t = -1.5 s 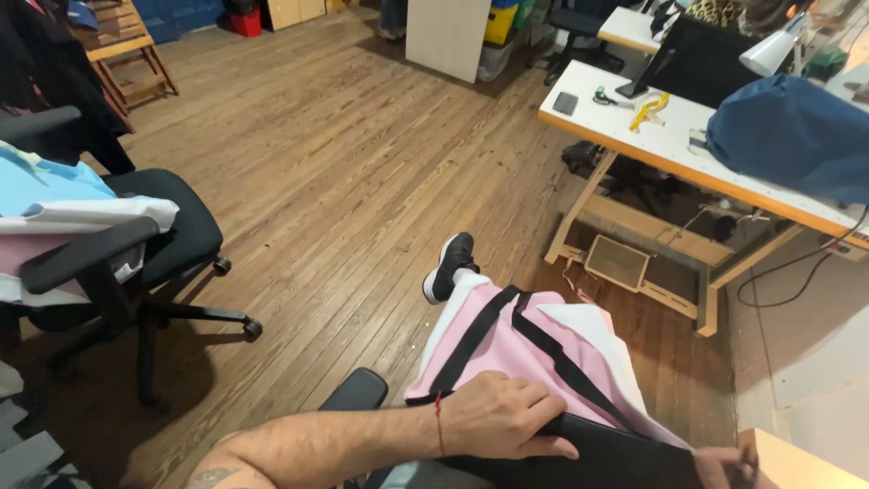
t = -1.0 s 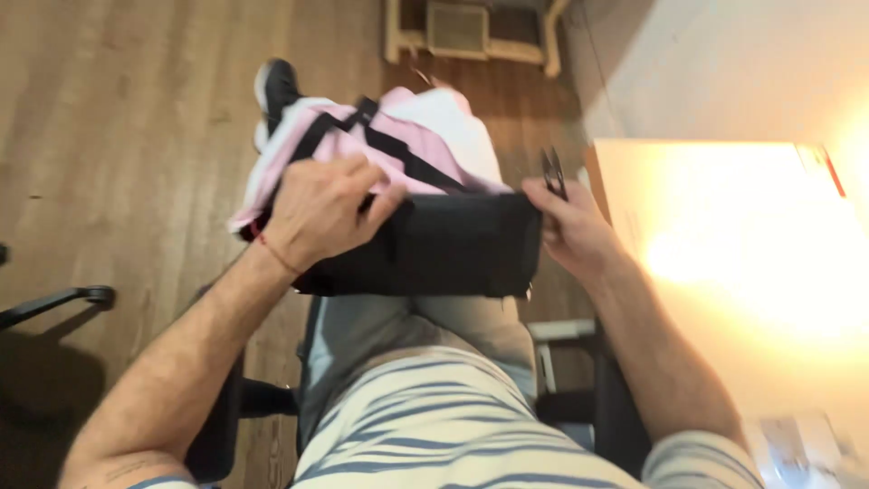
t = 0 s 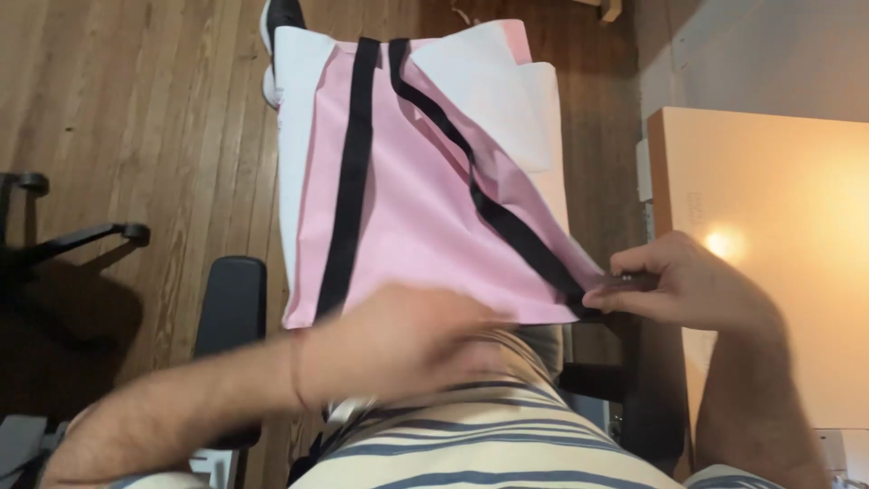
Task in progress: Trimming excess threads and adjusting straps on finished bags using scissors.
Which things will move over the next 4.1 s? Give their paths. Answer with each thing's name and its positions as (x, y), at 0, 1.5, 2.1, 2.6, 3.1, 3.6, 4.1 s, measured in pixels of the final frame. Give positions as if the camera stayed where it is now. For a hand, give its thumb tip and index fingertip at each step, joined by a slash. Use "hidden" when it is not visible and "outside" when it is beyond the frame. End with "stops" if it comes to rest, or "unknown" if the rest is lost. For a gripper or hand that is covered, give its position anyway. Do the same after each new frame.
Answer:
pink, blue and white tote bag with black straps: (421, 204) (404, 169) (416, 173) (432, 164) (431, 174) (416, 180) (409, 167)
small black thread snips: (625, 283) (607, 11) (476, 157) (564, 40) (543, 84) (540, 129) (542, 136)
left hand: (491, 371)/(507, 324) (473, 282)/(496, 234) (468, 15)/outside (495, 90)/(486, 76) (455, 105)/(453, 84) (434, 130)/(452, 100) (488, 100)/(477, 80)
right hand: (602, 307)/(611, 304) (551, 29)/(574, 41) (477, 162)/(477, 171) (521, 66)/(548, 39) (534, 92)/(532, 76) (512, 99)/(543, 114) (511, 131)/(529, 137)

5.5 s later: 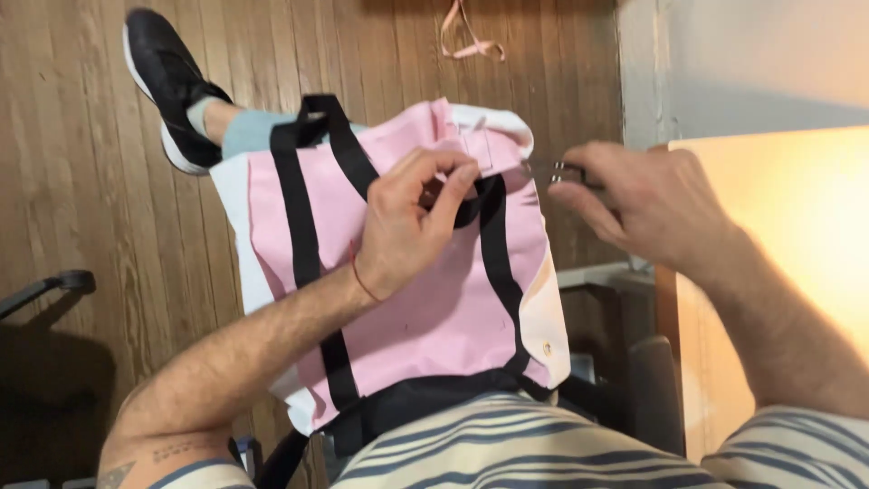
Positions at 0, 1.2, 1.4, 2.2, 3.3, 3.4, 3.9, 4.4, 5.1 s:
pink, blue and white tote bag with black straps: (401, 278) (400, 276) (405, 276) (405, 264) (417, 304) (412, 303) (412, 296) (414, 234) (414, 234)
small black thread snips: (566, 174) (532, 160) (517, 165) (604, 103) (586, 245) (582, 264) (568, 150) (587, 47) (465, 127)
left hand: (469, 176)/(466, 172) (473, 157)/(472, 162) (476, 159)/(472, 164) outside (467, 268)/(470, 256) (458, 273)/(463, 261) (471, 184)/(459, 151) (242, 24)/outside (271, 131)/(360, 66)
right hand: (557, 197)/(574, 169) (543, 189)/(586, 164) (528, 191)/(570, 160) (574, 131)/(605, 128) (527, 218)/(574, 220) (517, 228)/(577, 232) (514, 174)/(561, 168) (593, 0)/outside (459, 99)/(409, 63)

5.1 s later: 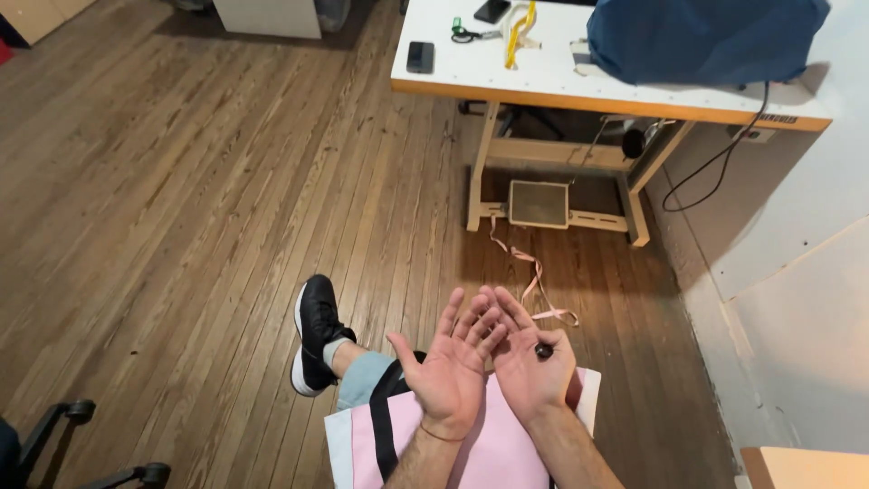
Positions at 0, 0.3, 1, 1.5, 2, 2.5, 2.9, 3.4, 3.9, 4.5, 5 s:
pink, blue and white tote bag with black straps: (482, 448) (482, 448) (473, 488) outside outside (483, 464) (443, 433) (437, 449) (430, 447) stops
small black thread snips: (545, 350) (539, 346) (528, 334) outside outside (477, 262) (429, 255) (418, 270) (413, 269) stops
left hand: (384, 333)/(462, 290) (362, 332)/(442, 280) (385, 349)/(377, 354) (402, 424)/(402, 429) outside (403, 485)/(421, 438) (380, 462)/(375, 443) (358, 475)/(365, 439) (324, 476)/(336, 424) (339, 467)/(331, 429) (345, 473)/(332, 433)
right hand: (542, 327)/(501, 290) (535, 323)/(489, 290) (510, 319)/(470, 303) (517, 445)/(496, 411) outside (450, 245)/(400, 192) (420, 236)/(370, 205) (413, 252)/(361, 214) (411, 251)/(362, 205) (408, 254)/(360, 211) (404, 254)/(358, 210)

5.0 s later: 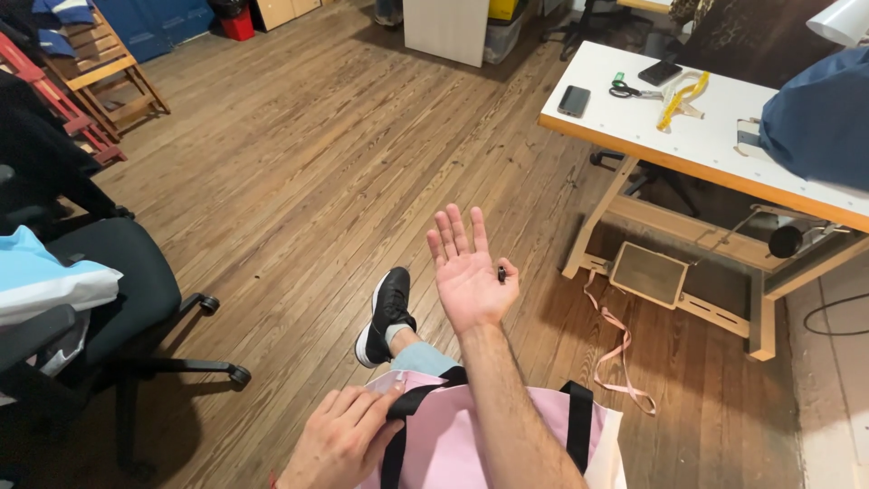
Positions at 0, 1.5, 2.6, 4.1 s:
pink, blue and white tote bag with black straps: (468, 441) (495, 438) (468, 434) (480, 471)
small black thread snips: (501, 273) (431, 293) (511, 276) (528, 250)
left hand: (394, 427)/(395, 387) (381, 437)/(378, 395) (190, 390)/(249, 360) (419, 411)/(402, 361)
right hand: (504, 255)/(475, 205) (421, 276)/(387, 259) (512, 260)/(483, 227) (542, 229)/(510, 207)

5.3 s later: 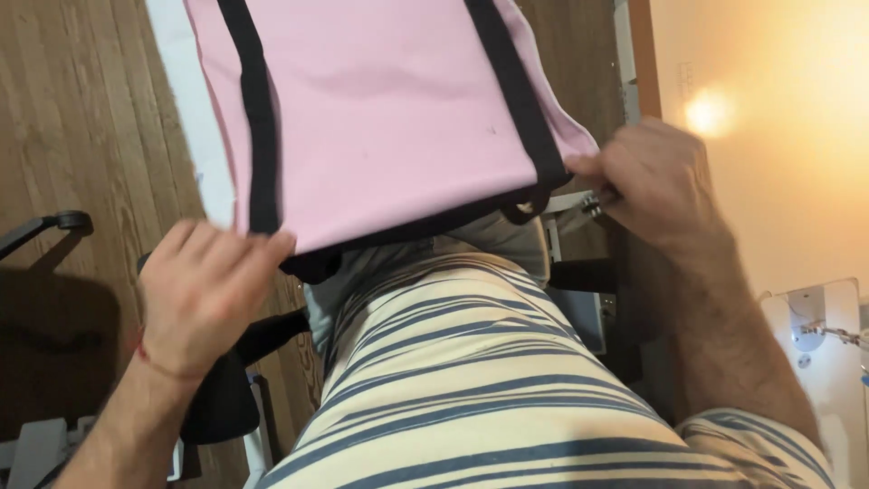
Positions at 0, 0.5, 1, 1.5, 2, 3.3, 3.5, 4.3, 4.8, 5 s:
pink, blue and white tote bag with black straps: (380, 102) (380, 124) (383, 113) (392, 120) (395, 121) outside outside outside (371, 134) (352, 143)
small black thread snips: (587, 208) (560, 244) (598, 212) (592, 241) (594, 232) outside outside outside (539, 6) outside
left hand: (289, 250)/(271, 250) (362, 283)/(342, 252) (280, 267)/(255, 251) (261, 258)/(262, 259) (258, 257)/(245, 267) (176, 14)/outside (236, 11)/(222, 4) outside outside outside
right hand: (564, 180)/(580, 172) (543, 201)/(557, 205) (567, 182)/(580, 176) (565, 214)/(583, 217) (565, 208)/(584, 209) outside outside outside (537, 12)/(528, 7) outside

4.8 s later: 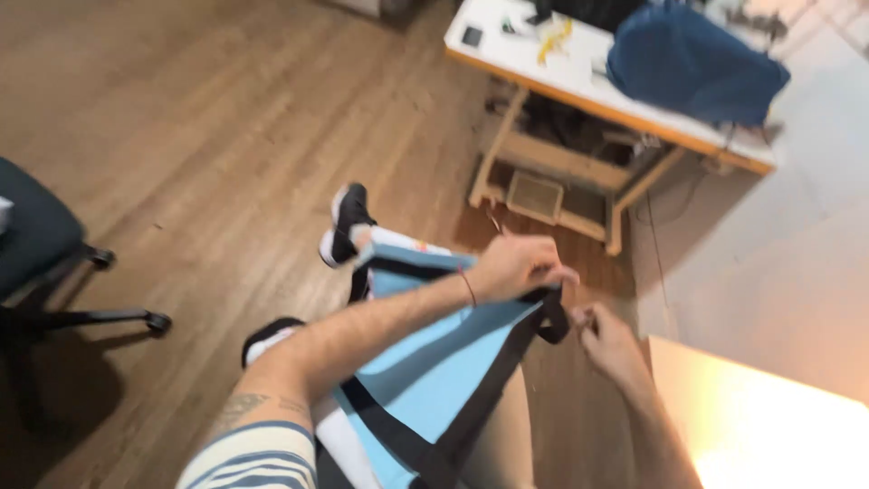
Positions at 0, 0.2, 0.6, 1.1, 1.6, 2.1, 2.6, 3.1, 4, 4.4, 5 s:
pink, blue and white tote bag with black straps: (434, 360) (421, 360) (438, 359) (426, 340) (424, 328) (405, 324) (399, 331) (402, 349) (402, 334) (396, 347) (401, 337)
small black thread snips: (588, 321) (622, 342) (583, 349) (581, 348) (580, 331) (553, 316) (561, 316) (566, 323) (542, 376) (561, 349) (583, 316)
left hand: (563, 273)/(549, 271) (560, 274)/(556, 278) (566, 264)/(561, 274) (515, 321)/(525, 307) (520, 301)/(519, 290) (517, 301)/(514, 291) (512, 294)/(513, 286) (398, 239)/(395, 246) (489, 357)/(474, 344) (496, 338)/(499, 312) (508, 342)/(494, 324)
right hand: (585, 324)/(579, 317) (585, 323)/(582, 313) (538, 339)/(542, 340) (536, 337)/(533, 328) (563, 331)/(564, 311) (558, 330)/(605, 339) (566, 336)/(611, 336) (553, 342)/(542, 324) (512, 338)/(523, 340) (522, 341)/(534, 348) (587, 324)/(570, 322)

